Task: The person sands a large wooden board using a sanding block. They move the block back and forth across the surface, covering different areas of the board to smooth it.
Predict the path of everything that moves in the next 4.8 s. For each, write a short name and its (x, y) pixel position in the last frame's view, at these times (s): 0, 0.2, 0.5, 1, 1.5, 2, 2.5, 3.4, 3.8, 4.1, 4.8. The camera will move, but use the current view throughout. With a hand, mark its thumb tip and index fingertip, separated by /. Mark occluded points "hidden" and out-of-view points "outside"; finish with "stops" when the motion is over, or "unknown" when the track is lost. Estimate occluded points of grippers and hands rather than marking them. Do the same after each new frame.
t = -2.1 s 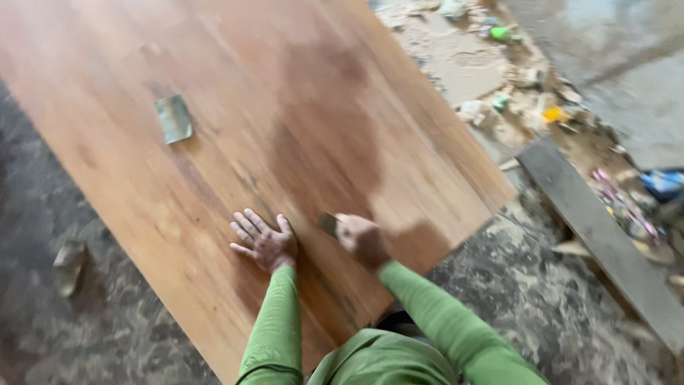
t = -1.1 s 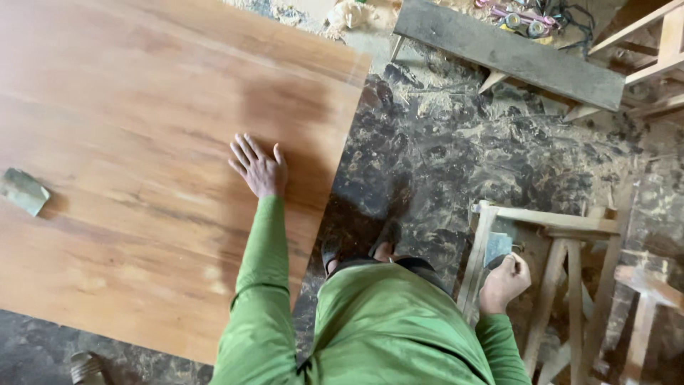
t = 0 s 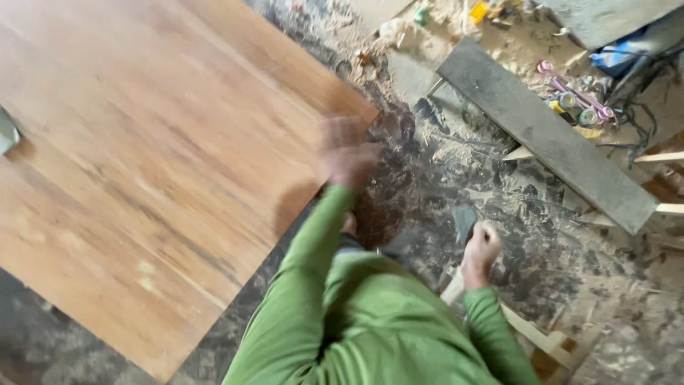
small gray-green sanding block: (465, 222) (499, 187) (517, 175) (442, 135) (368, 96) (318, 103) (343, 122) (327, 123) (321, 86) (277, 60) (244, 38)
left hand: (369, 150)/(348, 131) (434, 160)/(432, 127) (266, 115)/(232, 104) (462, 87)/(442, 66) (363, 96)/(359, 100) (315, 106)/(312, 111) (343, 133)/(340, 138) (334, 127)/(334, 130) (320, 90)/(318, 101) (286, 74)/(266, 104) (311, 68)/(286, 90)
right hand: (480, 223)/(476, 223) (512, 191)/(509, 188) (531, 172)/(528, 172) (505, 61)/(504, 66) (373, 81)/(368, 80) (298, 71)/(266, 55) (259, 99)/(221, 95) (221, 54)/(189, 60) outside outside (277, 63)/(246, 51)

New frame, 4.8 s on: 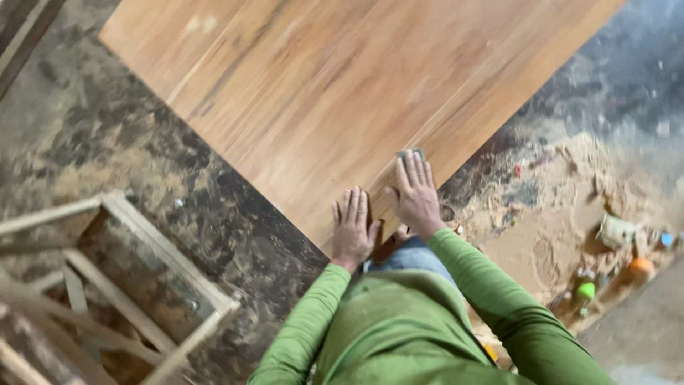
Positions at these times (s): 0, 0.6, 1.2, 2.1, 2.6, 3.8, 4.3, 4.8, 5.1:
small gray-green sanding block: (411, 159) (395, 198) (410, 190) (360, 235) (376, 211) (426, 144) (437, 124) (449, 115) (327, 191)
left hand: (379, 222)/(361, 193) (368, 219)/(366, 190) (384, 163)/(378, 130) (349, 196)/(348, 168) (343, 206)/(336, 178) (346, 224)/(339, 193) (331, 191)/(314, 162) (311, 165)/(293, 139) (301, 167)/(290, 143)
right hand: (387, 188)/(401, 157) (367, 210)/(393, 190) (373, 206)/(409, 181) (348, 252)/(361, 217) (363, 226)/(380, 198) (391, 175)/(418, 143) (394, 162)/(412, 133) (404, 150)/(418, 116) (352, 203)/(345, 172)

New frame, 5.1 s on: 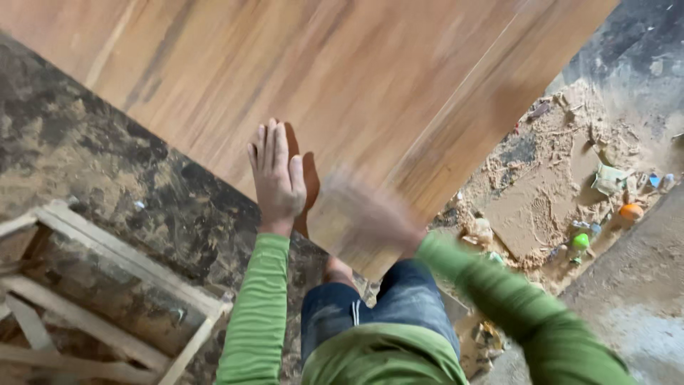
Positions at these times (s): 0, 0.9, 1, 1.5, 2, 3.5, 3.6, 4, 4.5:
small gray-green sanding block: (338, 182) (400, 170) (469, 85) (521, 58) outside outside (488, 25) outside (449, 32)
left hand: (299, 154)/(279, 122) (355, 149)/(322, 116) (368, 150)/(336, 116) (447, 141)/(428, 101) (456, 117)/(442, 82) (461, 112)/(434, 79) stops
right hand: (369, 191)/(359, 154) (397, 207)/(400, 158) (437, 139)/(452, 102) (482, 108)/(519, 60) (521, 29)/outside (497, 14)/outside (475, 76)/(489, 22) (466, 28)/outside (456, 64)/(457, 15)

